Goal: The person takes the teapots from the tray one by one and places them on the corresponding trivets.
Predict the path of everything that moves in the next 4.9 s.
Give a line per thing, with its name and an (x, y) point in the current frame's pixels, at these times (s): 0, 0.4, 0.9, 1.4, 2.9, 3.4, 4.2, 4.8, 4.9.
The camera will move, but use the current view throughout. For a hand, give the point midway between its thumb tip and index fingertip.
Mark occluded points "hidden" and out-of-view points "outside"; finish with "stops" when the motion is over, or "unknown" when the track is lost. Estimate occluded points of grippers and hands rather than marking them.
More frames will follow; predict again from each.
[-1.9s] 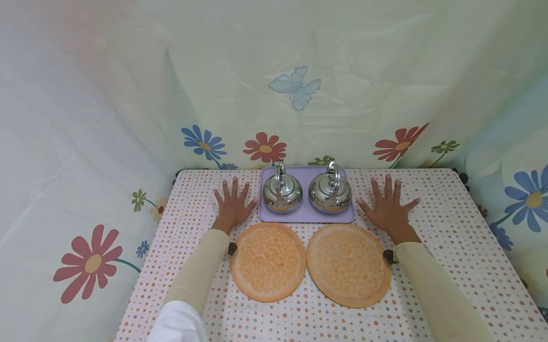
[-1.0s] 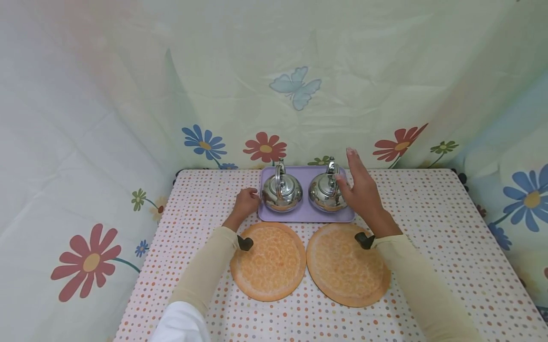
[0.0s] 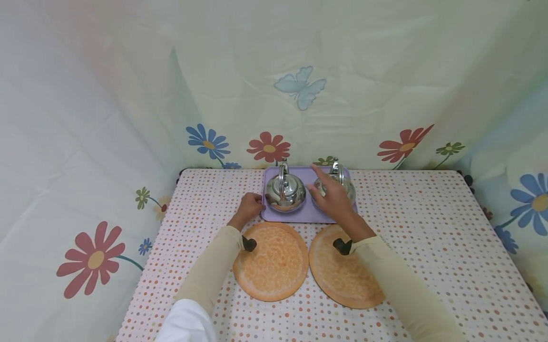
small shiny steel teapot: (285, 192) (285, 192) (285, 192) (283, 192) (282, 193) (282, 199) (280, 217) (276, 230) (276, 232)
right hand: (322, 176) (308, 182) (299, 186) (293, 185) (289, 192) (289, 200) (288, 221) (285, 235) (285, 237)

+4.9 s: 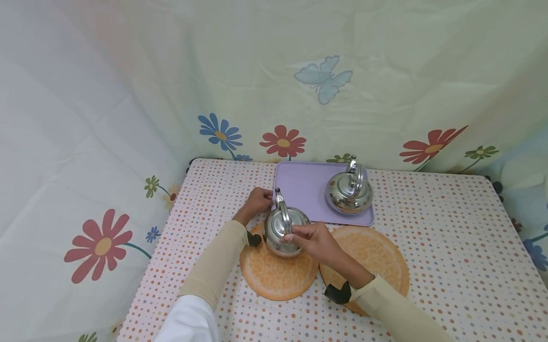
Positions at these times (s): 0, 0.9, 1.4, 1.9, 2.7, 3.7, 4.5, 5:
small shiny steel teapot: (287, 231) (285, 242) (285, 246) (283, 250) stops
right hand: (297, 237) (296, 248) (295, 252) (290, 260) (292, 266) (325, 240) (360, 214) (371, 205)

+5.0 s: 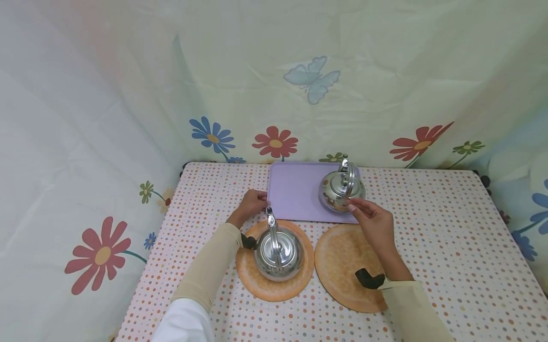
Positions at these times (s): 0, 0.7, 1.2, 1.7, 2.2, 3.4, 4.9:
small shiny steel teapot: (342, 191) (342, 191) (341, 191) (340, 190) (341, 190) (352, 201) (369, 233)
right hand: (363, 202) (366, 191) (360, 187) (356, 185) (358, 187) (374, 206) (396, 238)

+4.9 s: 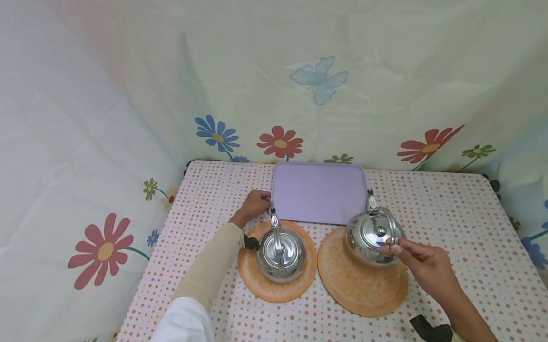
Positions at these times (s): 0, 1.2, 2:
small shiny steel teapot: (375, 237) (370, 259) (368, 262)
right hand: (402, 243) (396, 269) (397, 275)

